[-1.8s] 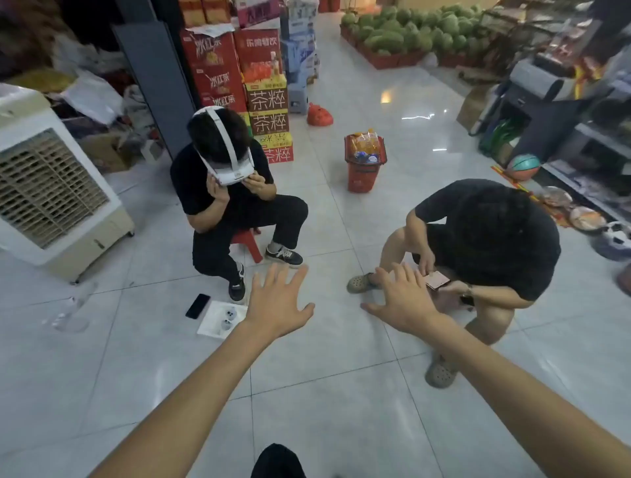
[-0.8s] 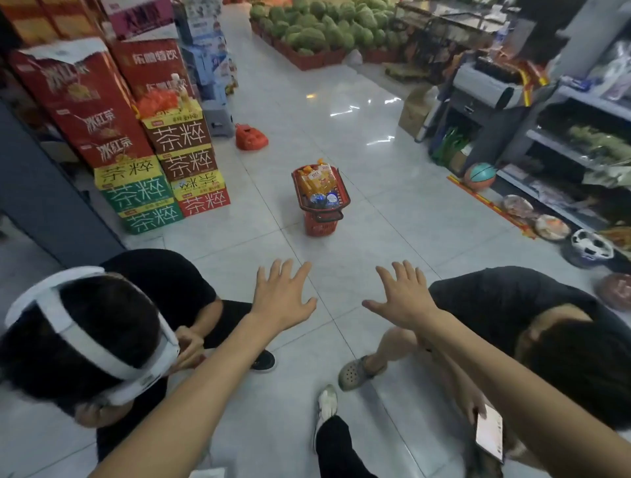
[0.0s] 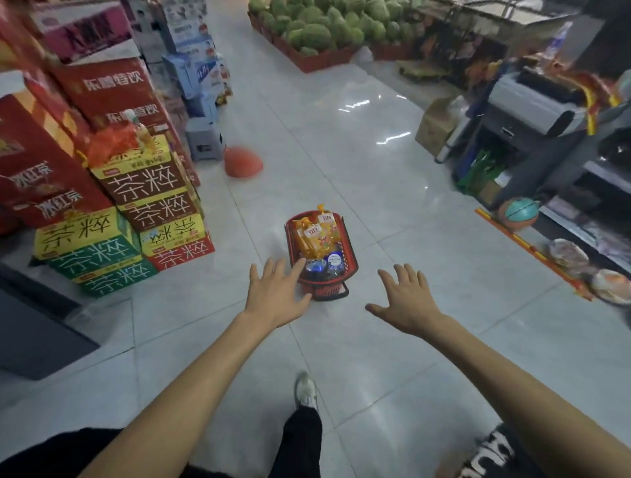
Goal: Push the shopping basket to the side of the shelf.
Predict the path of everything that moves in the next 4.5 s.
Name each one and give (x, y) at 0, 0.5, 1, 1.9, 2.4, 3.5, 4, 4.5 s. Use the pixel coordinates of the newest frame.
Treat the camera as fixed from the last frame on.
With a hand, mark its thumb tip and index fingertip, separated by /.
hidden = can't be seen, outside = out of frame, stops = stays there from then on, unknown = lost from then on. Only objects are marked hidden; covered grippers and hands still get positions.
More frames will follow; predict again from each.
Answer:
left hand: (310, 292)/(300, 256) (339, 181)/(329, 160) (370, 151)/(351, 137) (340, 159)/(315, 160) (381, 162)/(364, 172) (343, 223)/(337, 239) (332, 266)/(325, 279) (327, 276)/(328, 279)
right hand: (367, 302)/(383, 268) (389, 191)/(402, 173) (409, 142)/(410, 127) (351, 126)/(331, 120) (361, 128)/(338, 126) (317, 188)/(303, 188) (305, 215)/(297, 210) (306, 221)/(305, 217)

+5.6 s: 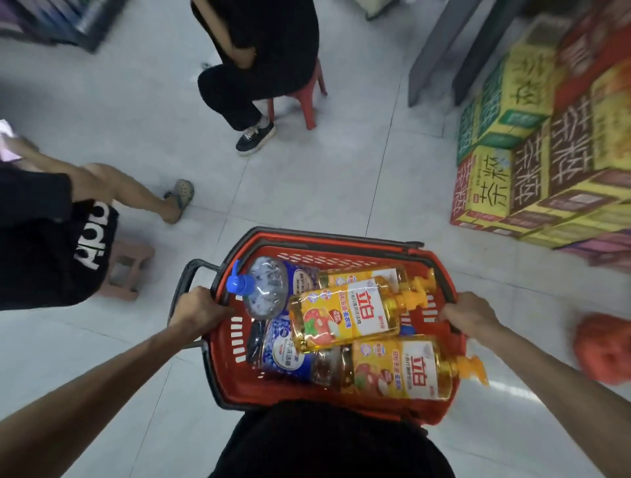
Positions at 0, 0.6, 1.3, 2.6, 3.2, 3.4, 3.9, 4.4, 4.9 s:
red shopping basket: (330, 325) (315, 317) (275, 248) (163, 121) (99, 59) (74, 41) (18, 20) outside outside
yellow dish soap pump bottle: (396, 369) (375, 346) (311, 250) (153, 59) outside outside outside outside outside
yellow dish soap pump bottle: (345, 314) (314, 306) (262, 229) (121, 69) (57, 5) outside outside outside outside
left hand: (238, 307)/(218, 312) (210, 340)/(198, 348) (164, 269)/(156, 278) (53, 111)/(42, 121) outside outside outside outside outside
right hand: (437, 316)/(442, 315) (408, 271)/(415, 278) (349, 193)/(355, 198) (193, 40)/(200, 43) outside outside outside outside outside

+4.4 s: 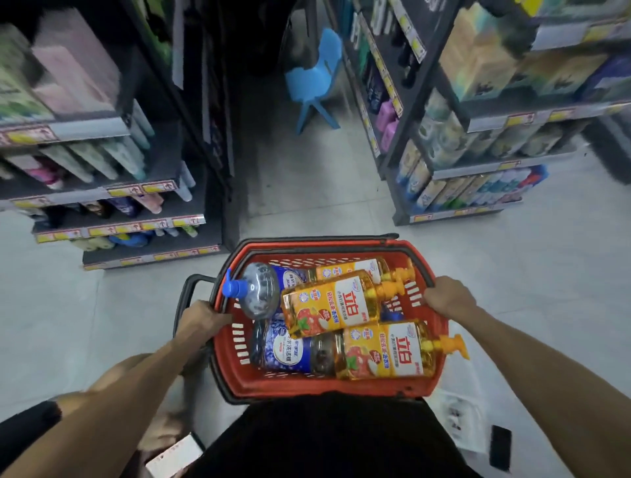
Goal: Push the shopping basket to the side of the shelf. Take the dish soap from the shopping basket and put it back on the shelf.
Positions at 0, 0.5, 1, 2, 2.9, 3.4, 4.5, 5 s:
red shopping basket: (327, 319) (322, 222) (308, 164) (284, 119) (295, 105) (297, 143) (290, 169) (293, 170)
yellow dish soap pump bottle: (385, 352) (377, 220) (354, 140) (296, 76) (268, 74) (271, 120) (268, 148) (267, 148)
yellow dish soap pump bottle: (331, 305) (324, 198) (303, 136) (272, 98) (289, 98) (294, 137) (286, 161) (287, 161)
left hand: (232, 320)/(222, 324) (244, 231)/(235, 239) (245, 178)/(240, 184) (292, 143)/(297, 149) (343, 99)/(355, 100) (338, 131)/(349, 128) (321, 148)/(327, 155) (298, 125)/(301, 140)
right hand: (420, 289)/(426, 296) (392, 160)/(396, 167) (350, 91)/(353, 93) (253, 47)/(257, 48) (232, 83)/(233, 84) (247, 137)/(246, 139) (251, 152)/(246, 159) (266, 120)/(260, 131)

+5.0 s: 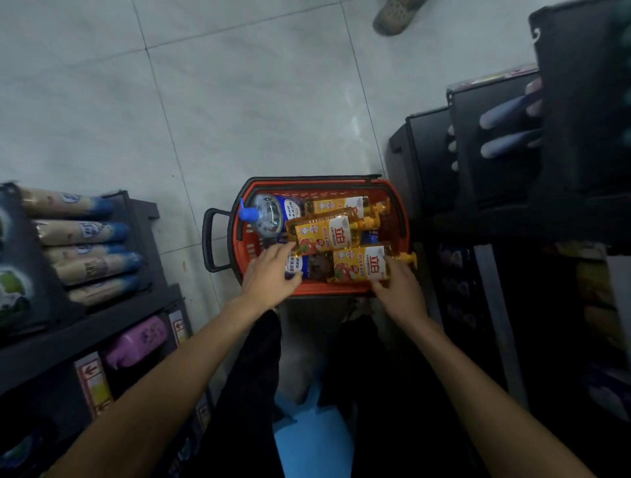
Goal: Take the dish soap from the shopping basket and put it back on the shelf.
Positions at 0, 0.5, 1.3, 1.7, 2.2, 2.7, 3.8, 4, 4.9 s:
red shopping basket: (317, 237) (317, 237) (317, 237) (317, 237) (309, 231) (308, 224) (340, 219) stops
yellow dish soap pump bottle: (361, 264) (361, 264) (361, 264) (361, 264) (361, 264) (361, 264) (396, 304) (396, 299) (439, 312)
left hand: (302, 273)/(292, 242) (346, 288)/(344, 257) (367, 276)/(366, 246) (361, 286)/(364, 257) (347, 303)/(349, 278) (333, 297)/(346, 289) (392, 328)/(410, 302) (400, 316)/(426, 289) (449, 347)/(450, 305)
right hand: (372, 280)/(381, 257) (370, 284)/(383, 262) (377, 278)/(388, 258) (385, 290)/(387, 271) (398, 281)/(402, 270) (388, 285)/(399, 275) (403, 326)/(413, 316) (407, 322)/(413, 311) (405, 331)/(431, 320)

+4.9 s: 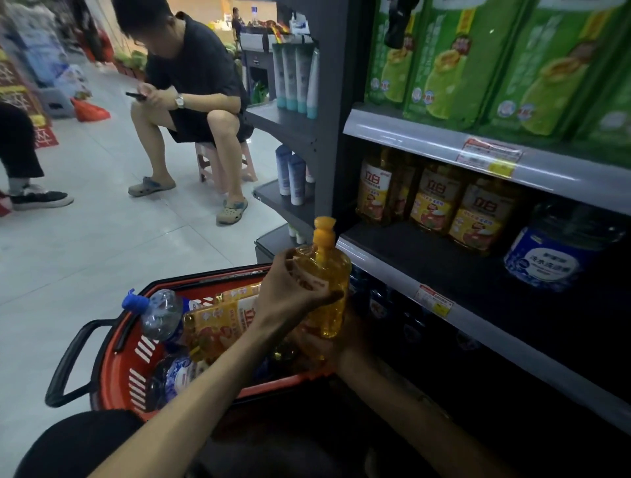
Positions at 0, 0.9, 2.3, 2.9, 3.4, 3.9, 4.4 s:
yellow dish soap pump bottle: (319, 286) (417, 222) (419, 204) stops
yellow dish soap pump bottle: (227, 323) (227, 323) (227, 323) (227, 323) (227, 323) (245, 316) (249, 318)
left hand: (339, 293)/(302, 250) (407, 241)/(392, 221) (414, 225)/(404, 208) (345, 268)/(340, 233) (231, 342)/(225, 290) (242, 340)/(235, 287) (247, 341)/(232, 299)
right hand: (297, 328)/(316, 297) (393, 254)/(412, 244) (406, 234)/(434, 221) (367, 271)/(383, 239) (274, 350)/(267, 303) (274, 346)/(267, 316) (284, 355)/(283, 333)

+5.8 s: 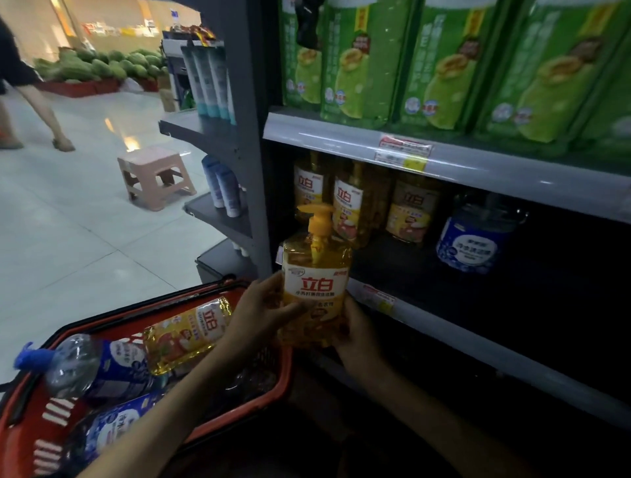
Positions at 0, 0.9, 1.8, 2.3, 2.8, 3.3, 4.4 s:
yellow dish soap pump bottle: (315, 286) (402, 226) stops
left hand: (309, 303)/(303, 282) (401, 240)/(376, 214) (401, 229)/(381, 216) (389, 245)/(375, 228) (329, 287)/(317, 247) (184, 376)/(177, 332) (201, 356)/(181, 303)
right hand: (319, 314)/(322, 286) (383, 257)/(406, 238) (395, 240)/(419, 227) (391, 252)/(421, 234) (359, 278)/(379, 243) (236, 354)/(242, 297) (235, 374)/(232, 335)

